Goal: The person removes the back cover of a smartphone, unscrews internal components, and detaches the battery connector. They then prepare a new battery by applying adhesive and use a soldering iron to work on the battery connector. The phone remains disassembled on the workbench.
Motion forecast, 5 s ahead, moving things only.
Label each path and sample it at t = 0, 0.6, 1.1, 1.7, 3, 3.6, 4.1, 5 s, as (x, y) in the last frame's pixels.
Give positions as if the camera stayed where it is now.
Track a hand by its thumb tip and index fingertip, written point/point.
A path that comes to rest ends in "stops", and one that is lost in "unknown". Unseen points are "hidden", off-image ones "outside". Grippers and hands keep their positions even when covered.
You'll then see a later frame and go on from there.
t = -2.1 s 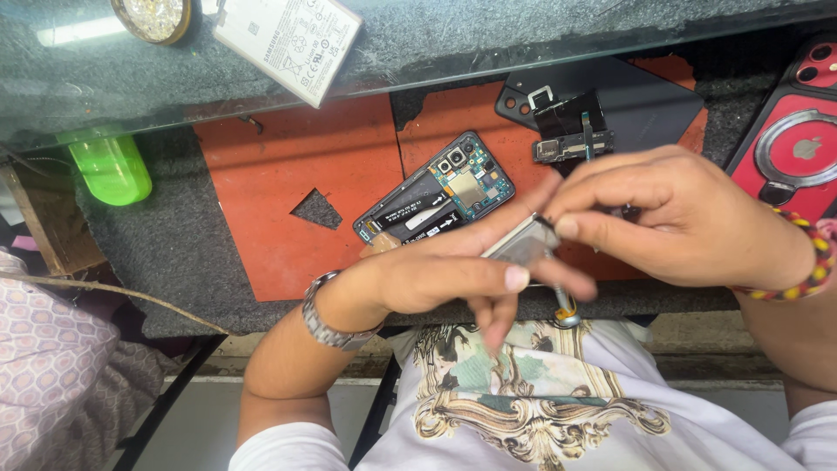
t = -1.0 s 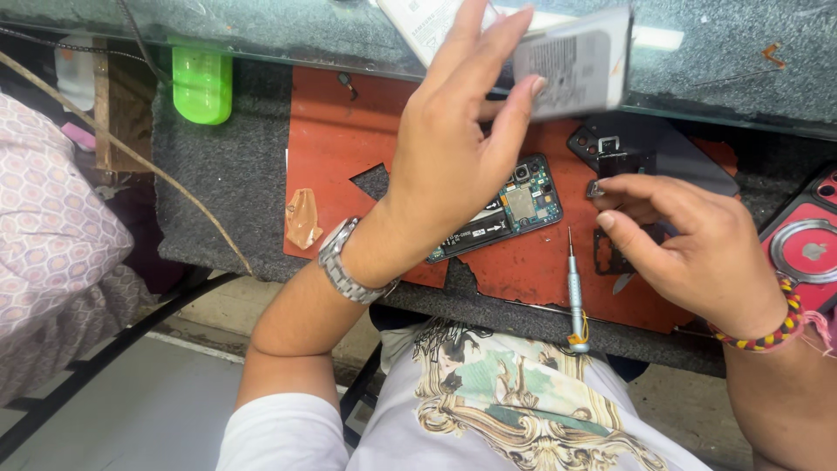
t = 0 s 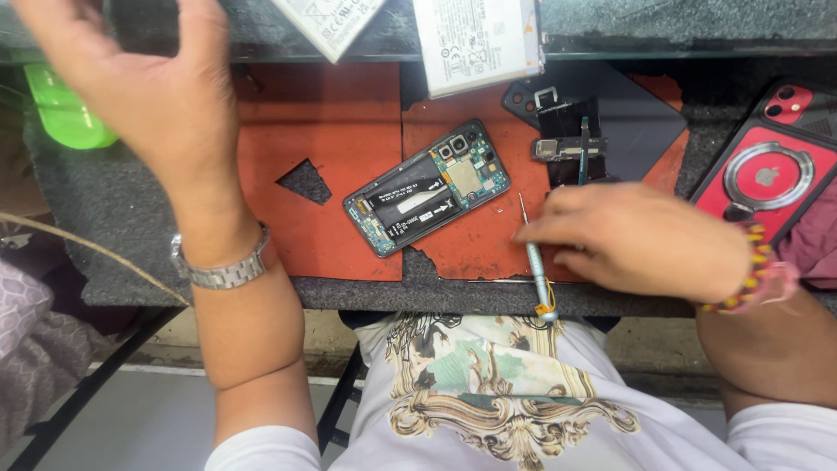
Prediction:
round yellow flux tin: hidden (375, 149) (407, 224) (414, 236) (489, 163) (502, 178) stops
small metal scalpel blade: hidden hidden hidden hidden (546, 159) (521, 166) (519, 172) (517, 187)
left hand: outside (218, 54)/outside (398, 223)/(411, 171) (419, 243)/(413, 226) (460, 165)/(511, 101) (475, 185)/(525, 130) stops
right hand: (564, 263)/(524, 235) (598, 251)/(572, 236) (590, 258)/(583, 248) (616, 255)/(582, 240) (575, 170)/(564, 150) (537, 182)/(543, 173) (524, 186)/(536, 180) (536, 202)/(545, 188)

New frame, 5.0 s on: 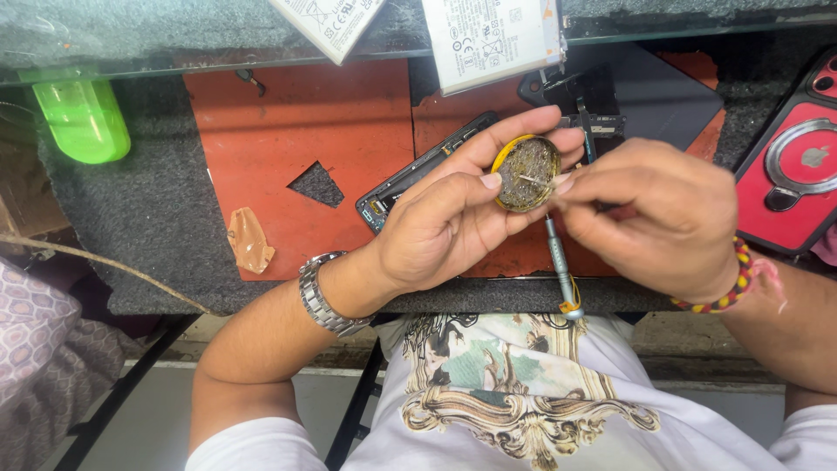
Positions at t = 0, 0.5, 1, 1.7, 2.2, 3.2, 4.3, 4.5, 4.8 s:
round yellow flux tin: (526, 173) (526, 173) (519, 173) (516, 181) (510, 180) (536, 186) (356, 101) stops
small metal scalpel blade: (541, 182) (539, 183) (535, 189) (528, 190) (543, 203) (532, 230) (578, 171) (578, 170) (584, 164)
opened smartphone with exposed circuit board: (421, 175) (421, 175) (421, 175) (421, 175) (421, 175) (421, 175) (472, 176) (465, 180) (370, 193)
left hand: (495, 184)/(545, 122) (493, 184)/(543, 124) (513, 186)/(541, 124) (515, 200)/(542, 132) (482, 211)/(541, 139) (511, 221)/(559, 155) (477, 227)/(446, 121) (466, 232)/(443, 131) (391, 230)/(340, 143)
right hand: (562, 196)/(573, 182) (560, 199)/(570, 185) (562, 198)/(569, 180) (540, 214)/(545, 204) (551, 213)/(559, 204) (552, 237)/(548, 222) (609, 171)/(615, 154) (610, 170)/(618, 153) (615, 167)/(624, 149)

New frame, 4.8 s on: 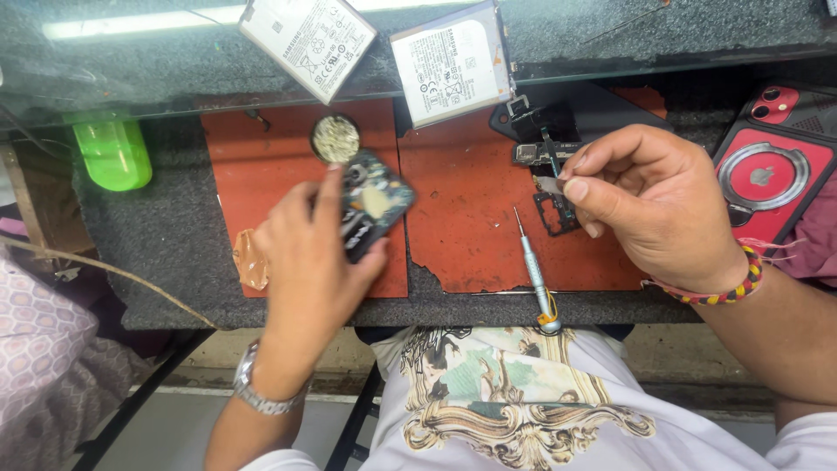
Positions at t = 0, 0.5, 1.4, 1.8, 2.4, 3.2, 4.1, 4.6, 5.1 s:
white phone battery with orange mark: (452, 65) (452, 65) (528, 184) (511, 172) stops
small metal scalpel blade: (551, 184) (552, 176) (587, 207) (605, 223) (603, 227) (595, 220) (615, 241) (618, 198) (608, 195)
opened smartphone with exposed circuit board: (358, 213) (307, 221) stops
left hand: (382, 250)/(334, 170) (428, 206)/(399, 121) (492, 210)/(513, 175) (493, 218)/(519, 178) (491, 217)/(515, 181) (492, 216)/(517, 180) (496, 211)/(517, 179) (495, 210)/(519, 182) (498, 221)/(524, 196)
right hand: (579, 187)/(585, 171) (579, 176)/(584, 157) (634, 191)/(671, 178) (623, 221)/(657, 226) (610, 238)/(635, 246) (605, 232)/(628, 236) (646, 302)/(626, 285) (665, 184)/(676, 170) (647, 184)/(642, 185)

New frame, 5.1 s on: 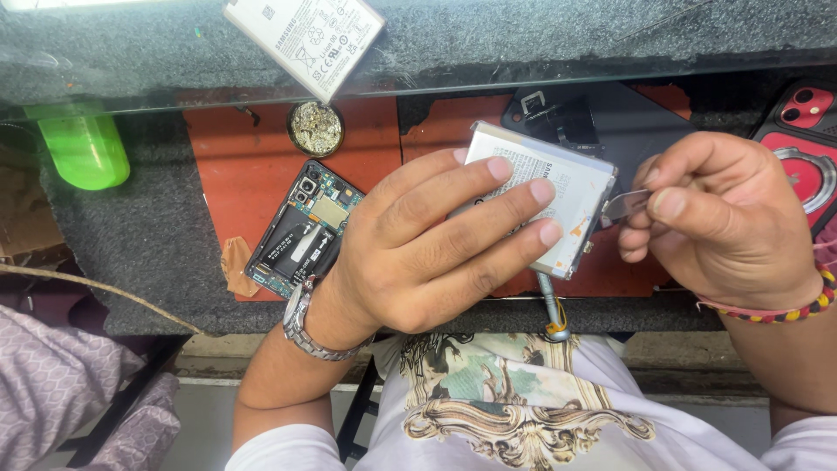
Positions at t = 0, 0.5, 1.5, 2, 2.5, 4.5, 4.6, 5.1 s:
white phone battery with orange mark: (539, 196) (531, 193) (537, 200) (538, 200) (524, 170) (501, 53) stops
small metal scalpel blade: (626, 204) (629, 194) (600, 226) (606, 214) (611, 203) (521, 206) stops
left hand: (520, 243)/(553, 221) (509, 231)/(543, 216) (512, 243)/(551, 218) (506, 241)/(550, 217) (499, 214)/(530, 184) unknown
right hand: (670, 195)/(664, 195) (673, 195)/(676, 185) (619, 235)/(610, 228) (606, 248)/(593, 246) (633, 212)/(651, 164) (561, 217)/(551, 198) (561, 218)/(551, 200) (569, 209)/(558, 199)

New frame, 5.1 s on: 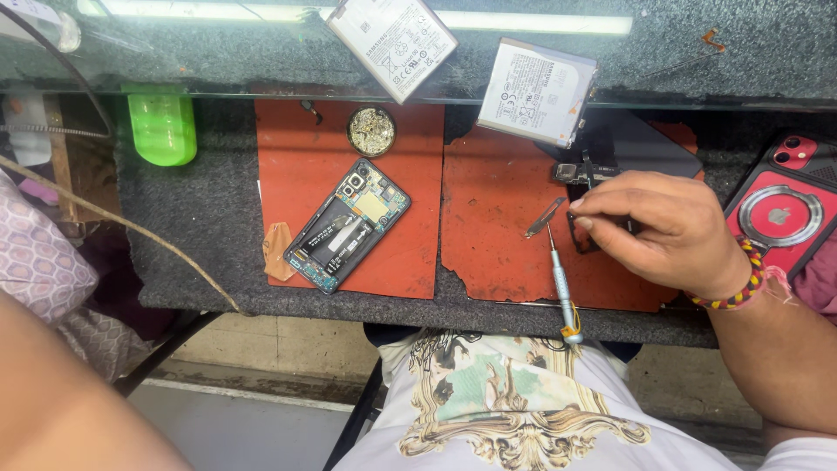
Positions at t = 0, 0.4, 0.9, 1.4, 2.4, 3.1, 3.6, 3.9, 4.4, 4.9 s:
round yellow flux tin: (371, 131) (371, 131) (371, 131) (378, 130) (569, 105) (557, 91) stops
black corded soldering iron: hidden hidden (692, 332) (790, 266) (722, 225) (668, 213) (658, 218) (658, 217) (661, 218) (667, 217)
right hand: (590, 220)/(582, 209) (581, 267)/(588, 252) (608, 292)/(687, 293) (787, 310)/(766, 215) (649, 195)/(676, 179) (606, 183)/(614, 167) (603, 187)/(609, 175) (605, 186)/(609, 175) (608, 187)/(611, 177) (611, 191)/(618, 176)

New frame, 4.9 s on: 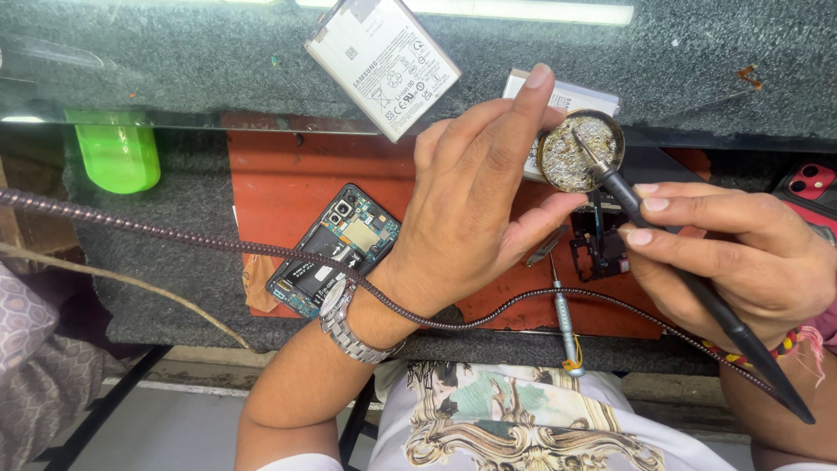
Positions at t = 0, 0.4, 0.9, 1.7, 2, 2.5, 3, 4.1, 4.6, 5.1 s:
white phone battery with orange mark: (564, 103) (564, 103) (564, 103) (564, 103) (564, 103) (564, 103) (564, 103) (553, 132) stops
round yellow flux tin: (581, 150) (581, 152) (580, 153) (582, 154) (582, 154) (403, 59) (261, 24) stops
black corded soldering iron: (691, 277) (689, 279) (688, 279) (685, 280) (689, 277) (775, 255) (773, 267) (684, 284) (689, 279) (692, 281)
left hand: (571, 203)/(530, 89) (568, 204)/(532, 89) (575, 202)/(531, 88) (574, 204)/(530, 90) (575, 203)/(531, 92) (427, 117)/(345, 43) (515, 177)/(491, 73) (572, 185)/(586, 120) stops
right hand: (627, 237)/(639, 230) (623, 236)/(638, 232) (623, 236)/(637, 233) (619, 233)/(632, 228) (626, 237)/(639, 229) (739, 251)/(777, 237) (724, 244)/(773, 238) (630, 265)/(659, 256) (629, 256)/(666, 255) (628, 258)/(667, 251)

